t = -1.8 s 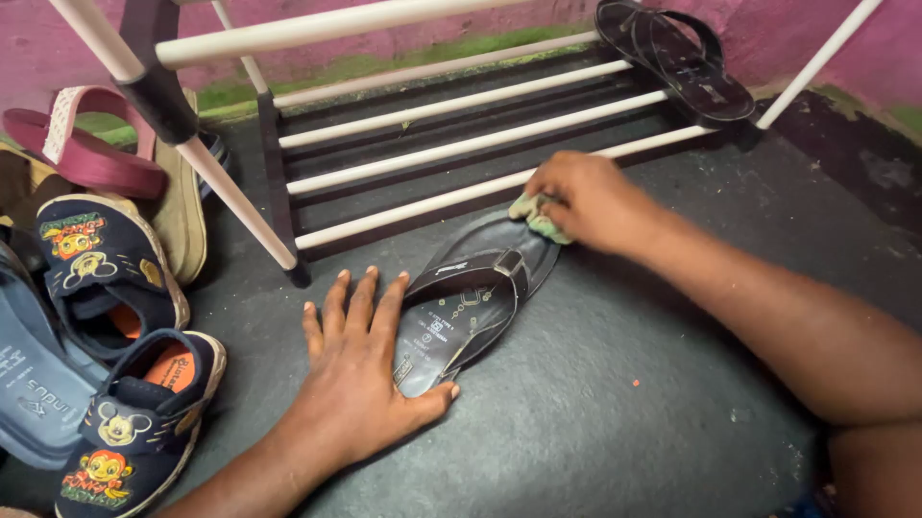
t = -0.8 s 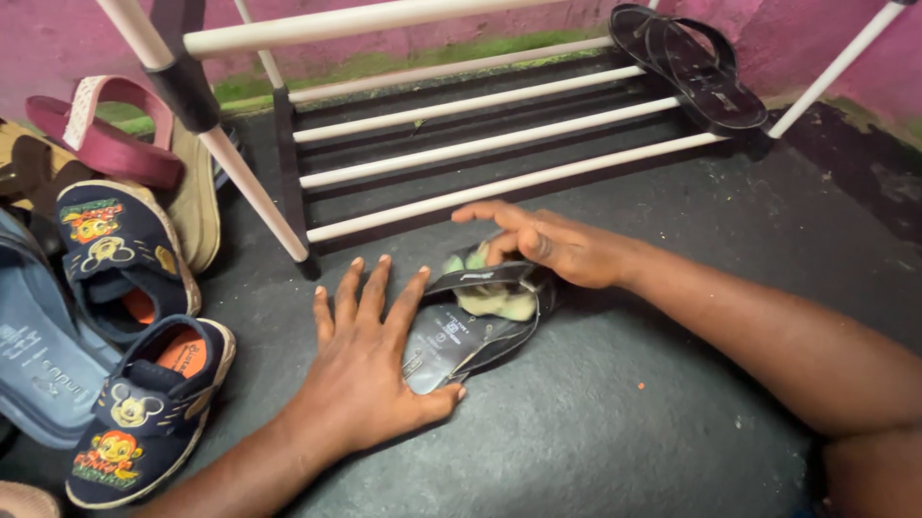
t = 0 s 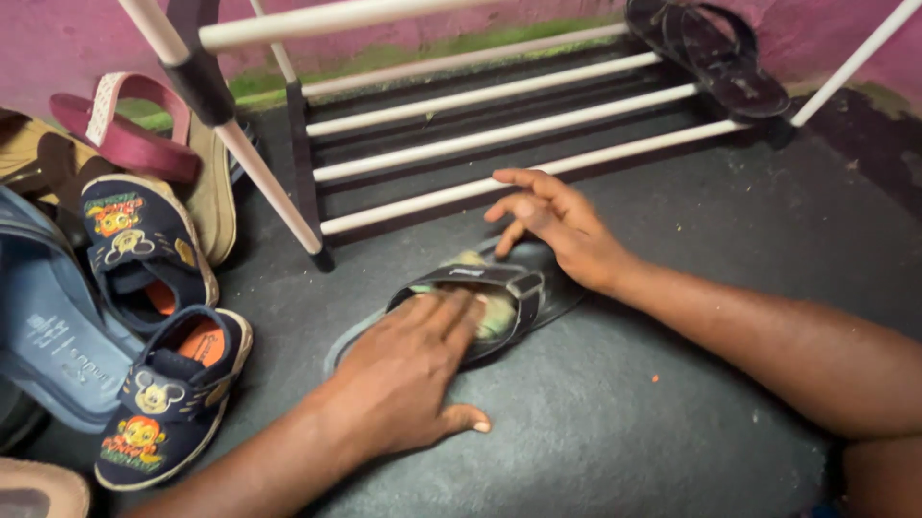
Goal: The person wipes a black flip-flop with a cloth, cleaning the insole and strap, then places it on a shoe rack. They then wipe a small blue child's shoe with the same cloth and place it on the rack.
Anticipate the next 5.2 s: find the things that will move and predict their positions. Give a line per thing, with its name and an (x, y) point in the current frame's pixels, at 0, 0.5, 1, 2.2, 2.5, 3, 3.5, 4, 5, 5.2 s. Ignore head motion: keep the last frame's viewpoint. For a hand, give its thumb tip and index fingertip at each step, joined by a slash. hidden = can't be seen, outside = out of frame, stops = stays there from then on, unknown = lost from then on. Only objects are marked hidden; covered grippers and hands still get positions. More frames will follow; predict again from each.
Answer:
black flip-flop: (468, 302) (460, 307) (463, 304) (464, 310) (462, 312) (461, 316) (452, 323) (459, 318) (462, 310) (468, 301)
small green cloth: (487, 309) (500, 320) (467, 321) (418, 328) (457, 322) (472, 325) (355, 377) (380, 312) (468, 336) (483, 324)
left hand: (484, 433)/(468, 303) (514, 455)/(492, 302) (480, 501)/(451, 318) outside/(419, 353) outside/(440, 321) outside/(467, 320) outside/(359, 414) (461, 466)/(390, 297) (491, 500)/(464, 328) (486, 357)/(482, 315)
right hand: (517, 205)/(494, 174) (488, 254)/(477, 247) (493, 253)/(482, 248) (496, 254)/(482, 252) (495, 257)/(483, 253) (497, 256)/(483, 251) (497, 255)/(483, 251) (495, 252)/(484, 251) (496, 253)/(485, 251) (496, 246)/(481, 223)

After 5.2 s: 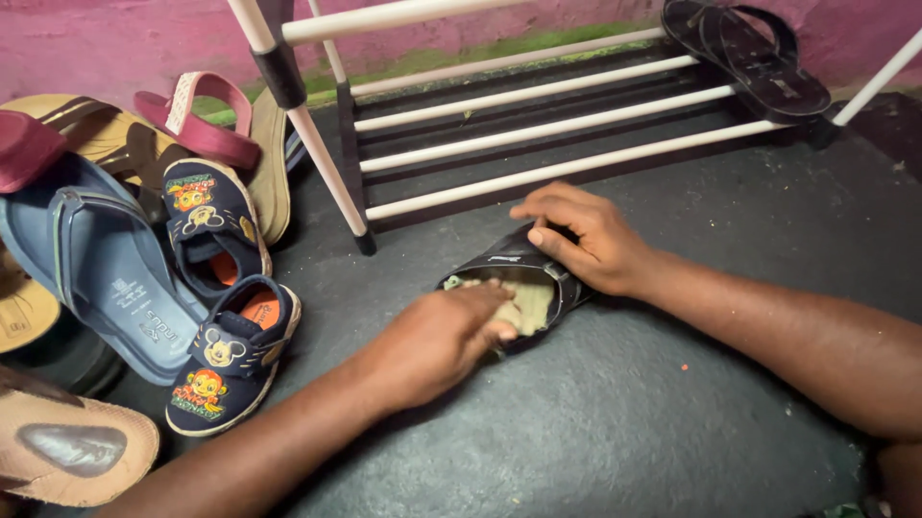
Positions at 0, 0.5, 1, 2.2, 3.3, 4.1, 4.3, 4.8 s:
black flip-flop: (504, 285) (496, 312) (515, 341) (502, 316) (492, 297) (498, 288) stops
small green cloth: (519, 304) (504, 287) (494, 281) (569, 285) (504, 303) (558, 253) (560, 250) (593, 240)
left hand: (521, 332)/(518, 297) (500, 323)/(480, 251) (462, 309)/(468, 294) (525, 371)/(534, 349) (498, 325)/(517, 326) (468, 358)/(464, 288) stops
right hand: (532, 233)/(518, 213) (552, 278)/(521, 270) (520, 316)/(505, 279) (579, 300)/(561, 286) (528, 347)/(514, 325) (563, 257)/(538, 246) (573, 254)/(548, 243) (598, 241)/(599, 241)

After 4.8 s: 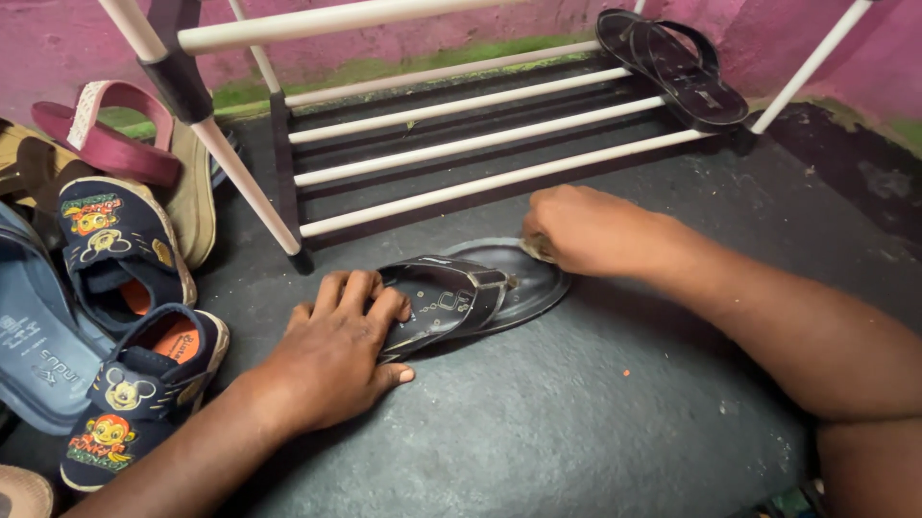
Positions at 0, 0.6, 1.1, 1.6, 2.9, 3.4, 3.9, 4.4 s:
black flip-flop: (444, 299) (447, 300) (447, 299) (444, 295) (478, 315) (471, 306) (475, 303) (477, 295)
small green cloth: (536, 248) (500, 243) (524, 245) hidden (462, 301) (457, 301) (450, 300) (444, 303)
left hand: (414, 377)/(406, 305) (386, 398)/(409, 308) (387, 400)/(410, 307) (385, 397)/(411, 306) (464, 397)/(441, 335) (438, 413)/(410, 320) (440, 438)/(402, 324) (424, 469)/(397, 317)
right hand: (540, 249)/(542, 248) (513, 243)/(493, 240) (540, 241)/(522, 244) (545, 246)/(550, 242) (495, 312)/(480, 300) (464, 376)/(461, 318) (461, 429)/(458, 313) (461, 447)/(440, 340)

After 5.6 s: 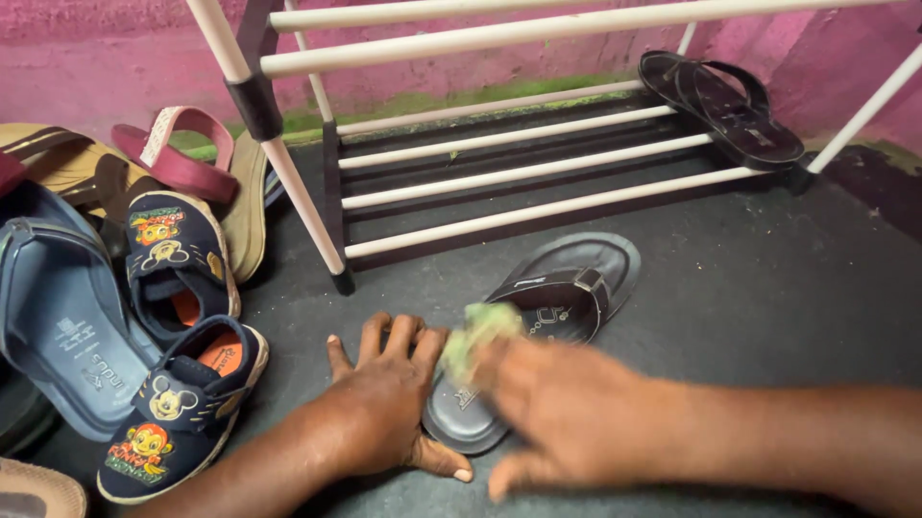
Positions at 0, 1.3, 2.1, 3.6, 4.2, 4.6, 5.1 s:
black flip-flop: (536, 328) (537, 315) (518, 275) (530, 273) (662, 226) (666, 276) (582, 274)
small green cloth: (480, 340) (494, 391) (509, 268) (635, 232) (846, 138) (778, 322) (498, 355)
left hand: (466, 492)/(441, 334) (482, 438)/(471, 333) (473, 378)/(478, 337) (451, 373)/(467, 297) (488, 392)/(501, 312) (534, 452)/(491, 295) (484, 389)/(487, 382)
right hand: (496, 482)/(483, 363) (516, 458)/(490, 430) (544, 321)/(510, 279) (637, 215)/(624, 209) (837, 108)/(797, 89) (630, 388)/(615, 328) (534, 388)/(494, 339)

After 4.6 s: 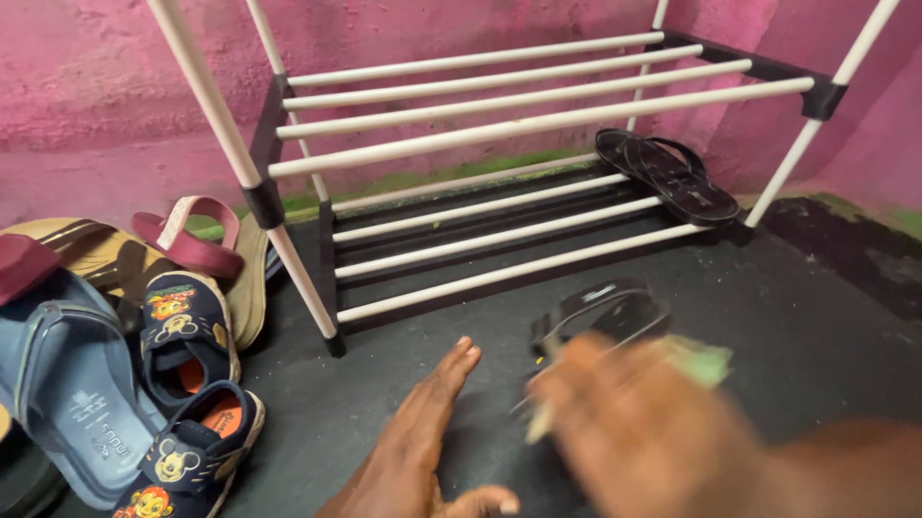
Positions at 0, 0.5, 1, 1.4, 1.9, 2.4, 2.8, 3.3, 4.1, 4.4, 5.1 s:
black flip-flop: (598, 331) (551, 333) (531, 360) (529, 356) (525, 361) (539, 371) (546, 399) (540, 390) stops
small green cloth: (684, 364) (472, 406) (589, 325) (581, 350) (563, 353) (618, 290) (584, 319) (594, 380) (575, 335) (630, 329) (568, 329)
left hand: (511, 499)/(467, 354) (469, 444)/(472, 438) (480, 446)/(474, 412) (476, 448)/(469, 422) (475, 458)/(475, 421) (461, 465)/(474, 424) (437, 456)/(466, 408) (443, 455)/(472, 405) (446, 447)/(463, 387) stops
right hand: (580, 428)/(560, 376) (504, 435)/(467, 392) (623, 336)/(581, 305) (610, 354)/(587, 335) (587, 360)/(561, 332) (632, 294)/(611, 279) (607, 325)/(586, 303) (629, 408)/(607, 403) (593, 355)/(583, 346) (642, 333)/(623, 324) (589, 357)/(571, 345)

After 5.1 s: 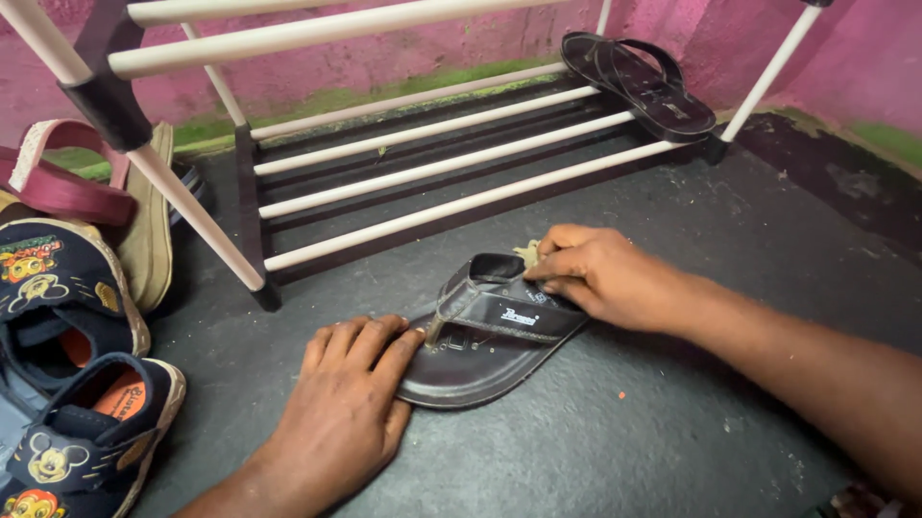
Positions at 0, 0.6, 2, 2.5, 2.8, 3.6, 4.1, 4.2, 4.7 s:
black flip-flop: (504, 319) (507, 320) (506, 317) (507, 323) (506, 322) (489, 330) (487, 329) (487, 328) (487, 342)
small green cloth: (530, 256) (590, 249) (603, 267) (522, 283) (563, 248) (519, 352) (497, 375) (503, 376) (402, 352)
left hand: (399, 394)/(413, 327) (398, 398)/(414, 328) (399, 394)/(415, 326) (399, 399)/(416, 331) (401, 398)/(418, 329) (474, 498)/(504, 389) outside/(495, 378) outside/(496, 376) (386, 379)/(375, 375)
right hand: (554, 285)/(534, 274) (598, 252)/(579, 241) (622, 269)/(604, 267) (556, 292)/(532, 280) (578, 266)/(565, 253) (626, 328)/(517, 237) (549, 382)/(481, 283) (554, 401)/(479, 295) (541, 402)/(490, 316)

